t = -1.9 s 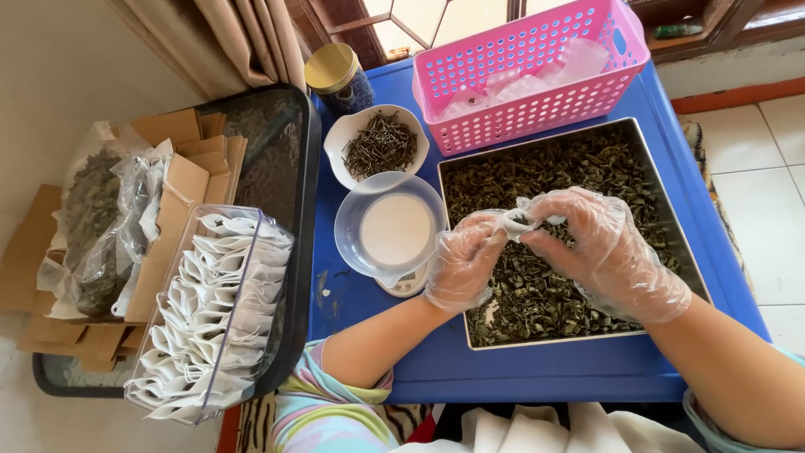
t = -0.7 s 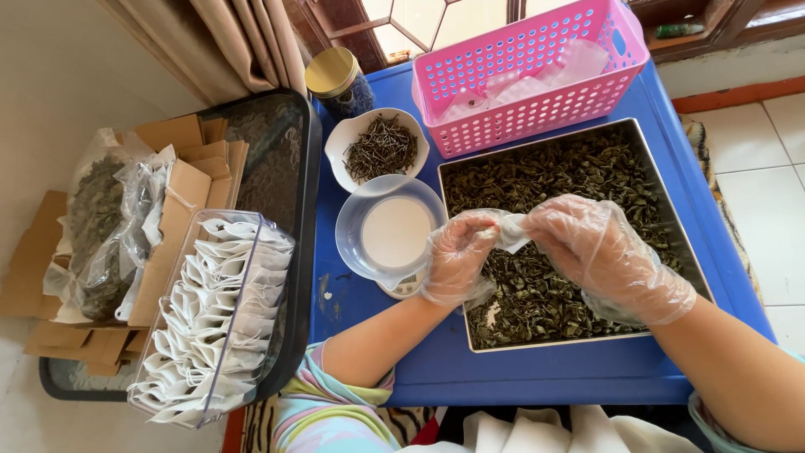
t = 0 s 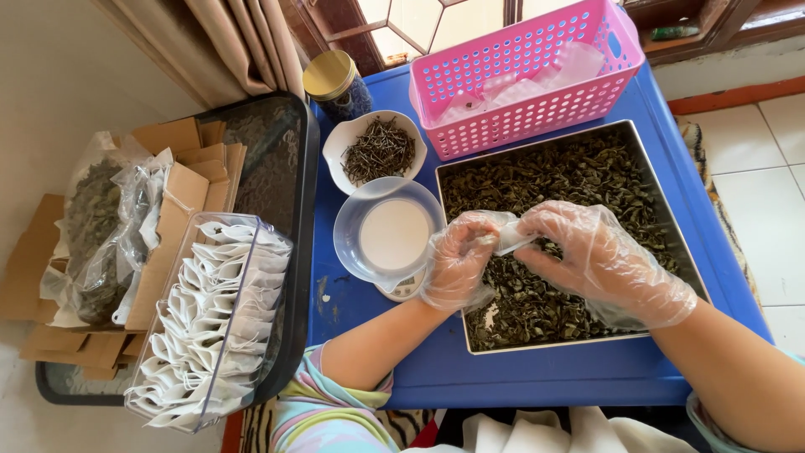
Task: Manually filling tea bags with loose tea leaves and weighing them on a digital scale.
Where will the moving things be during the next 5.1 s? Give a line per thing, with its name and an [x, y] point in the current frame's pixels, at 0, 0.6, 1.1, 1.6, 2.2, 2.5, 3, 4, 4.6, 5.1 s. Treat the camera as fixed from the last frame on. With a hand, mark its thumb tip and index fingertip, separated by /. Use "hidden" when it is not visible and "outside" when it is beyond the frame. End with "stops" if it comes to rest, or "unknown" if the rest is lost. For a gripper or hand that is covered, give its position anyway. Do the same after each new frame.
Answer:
small white tea bag: [509, 237] [505, 254] [491, 245] [500, 248] [504, 254] [503, 254] [482, 233] [505, 252] stops
left hand: [497, 234]/[493, 228] [513, 249]/[512, 234] [501, 246]/[504, 236] [511, 257]/[515, 231] [510, 256]/[520, 231] [509, 258]/[516, 231] [492, 239]/[497, 224] [512, 255]/[515, 238] [508, 257]/[512, 238] [512, 258]/[519, 242]
right hand: [513, 236]/[509, 235] [532, 249]/[504, 255] [518, 285]/[524, 259] [541, 226]/[542, 218] [530, 242]/[514, 235] [526, 240]/[512, 230] [520, 280]/[506, 256] [532, 253]/[520, 219] [525, 241]/[525, 236] [518, 254]/[507, 231]

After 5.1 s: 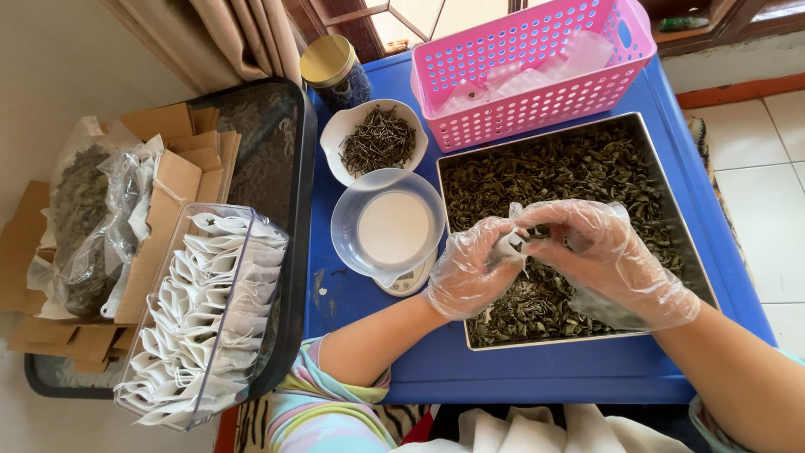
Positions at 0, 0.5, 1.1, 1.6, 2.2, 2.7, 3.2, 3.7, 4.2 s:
small white tea bag: [508, 248] [510, 249] [506, 249] [517, 245] [519, 272] [521, 258] [519, 252] stops
left hand: [518, 254]/[525, 237] [520, 257]/[520, 232] [517, 254]/[522, 231] [509, 240]/[518, 231] [515, 247]/[518, 241] [509, 248]/[511, 226] [517, 241]/[513, 238] [517, 242]/[511, 240] [511, 237]/[508, 238]
right hand: [526, 250]/[515, 226] [543, 236]/[537, 232] [532, 247]/[509, 245] [527, 238]/[532, 224] [515, 254]/[526, 246] [530, 240]/[529, 240] [527, 240]/[519, 238] [535, 237]/[523, 243] [547, 236]/[530, 242]

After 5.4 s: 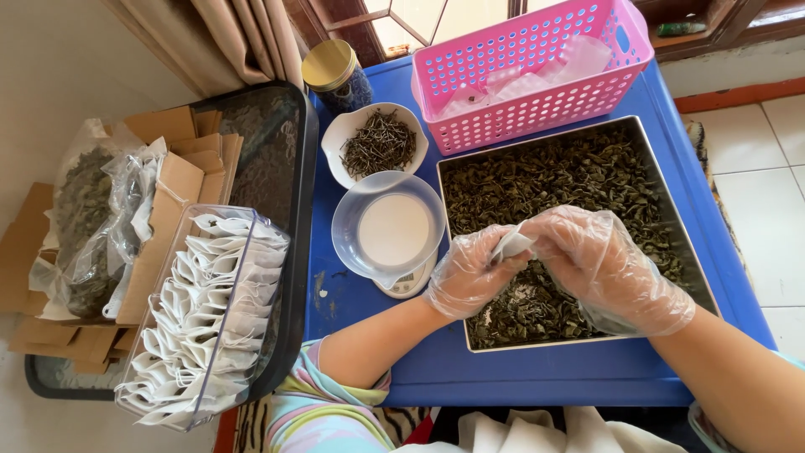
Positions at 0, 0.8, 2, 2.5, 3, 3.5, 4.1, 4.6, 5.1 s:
small white tea bag: [512, 244] [506, 245] [507, 257] stops
left hand: [525, 258]/[523, 240] [511, 249]/[516, 243] [525, 260]/[508, 261] [527, 262]/[507, 265] stops
right hand: [530, 231]/[521, 230] [533, 235]/[527, 222] [554, 225]/[542, 210] [546, 247]/[541, 230] [542, 239]/[533, 231] [545, 233]/[539, 228] [544, 238]/[532, 233] [569, 234]/[534, 226] [557, 241]/[528, 241]

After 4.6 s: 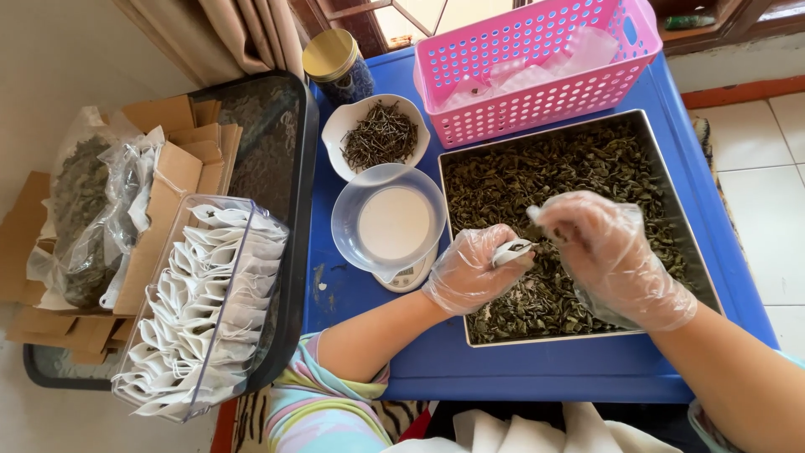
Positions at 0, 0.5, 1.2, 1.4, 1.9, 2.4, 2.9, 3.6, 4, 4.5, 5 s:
small white tea bag: [509, 252] [506, 254] [507, 251] [505, 252] [505, 250] [510, 230] [514, 232] [508, 241] [510, 240] [513, 236] [509, 227]
left hand: [533, 255]/[512, 262] [531, 256]/[508, 261] [528, 255]/[514, 255] [527, 254]/[522, 251] [519, 260]/[513, 253] [518, 244]/[519, 223] [519, 244]/[520, 222] [526, 249]/[524, 229] [526, 249]/[525, 227] [515, 239]/[522, 233] [511, 236]/[511, 224]
right hand: [573, 228]/[538, 219] [561, 234]/[532, 234] [541, 242]/[528, 222] [529, 250]/[519, 235] [520, 258]/[510, 240] [537, 229]/[532, 221] [558, 223]/[536, 214] [535, 243]/[528, 246] [525, 250]/[512, 232] [531, 238]/[539, 227] [529, 243]/[531, 242]

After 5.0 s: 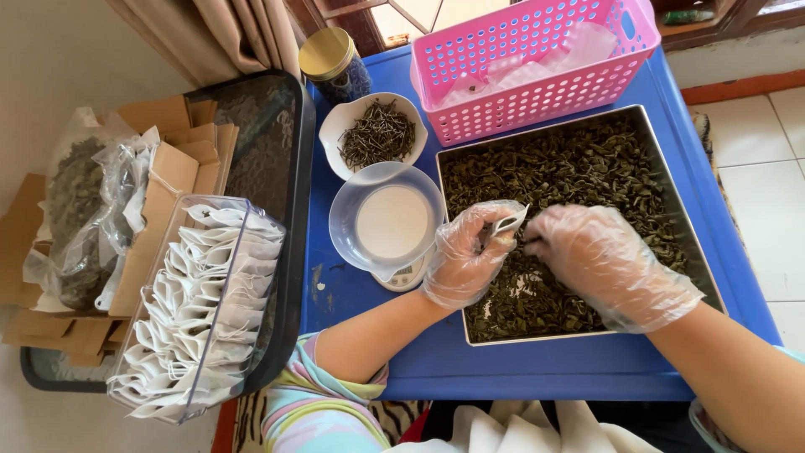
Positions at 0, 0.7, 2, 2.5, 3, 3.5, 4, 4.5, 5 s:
left hand: [511, 232]/[511, 220] [523, 242]/[529, 220] [509, 244]/[518, 218] [507, 237]/[517, 216] [500, 236]/[506, 208] [502, 238]/[509, 209] [504, 236]/[509, 211] [511, 242]/[516, 218] [515, 241]/[516, 218]
right hand: [529, 239]/[531, 239] [553, 209]/[546, 207] [567, 226]/[525, 224] [549, 217]/[540, 207] [546, 241]/[530, 230] [547, 239]/[541, 209] [543, 215]/[540, 208] [539, 220]/[536, 221] [533, 236]/[527, 215]

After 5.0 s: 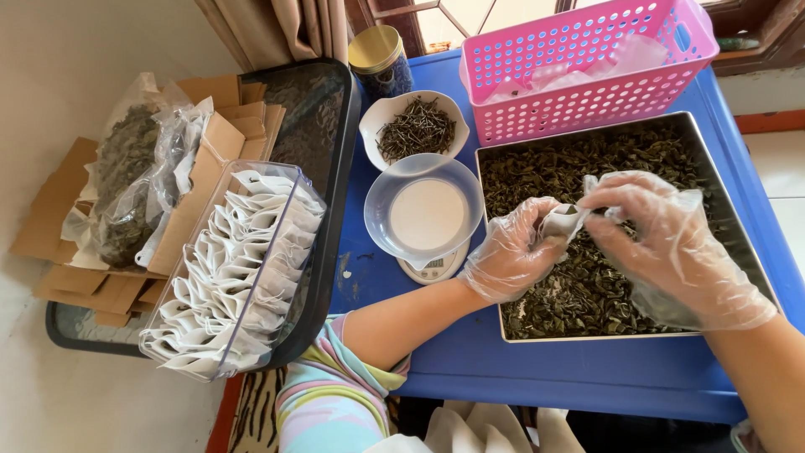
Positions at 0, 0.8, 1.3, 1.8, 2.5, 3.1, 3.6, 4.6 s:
small white tea bag: [562, 224] [566, 238] [568, 236] [477, 192] [435, 196] stops
left hand: [563, 235]/[566, 212] [573, 254]/[572, 217] [569, 250]/[577, 220] [574, 344]/[572, 333] [576, 351]/[578, 329] [585, 343]/[567, 343] [580, 354]/[570, 341] [570, 355]/[551, 343]
right hand: [587, 228]/[581, 206] [575, 244]/[578, 234] [574, 245]/[577, 228] [484, 179]/[476, 182] [470, 177]/[473, 151] [516, 234]/[542, 218] [519, 232]/[543, 213] [518, 228]/[546, 204]

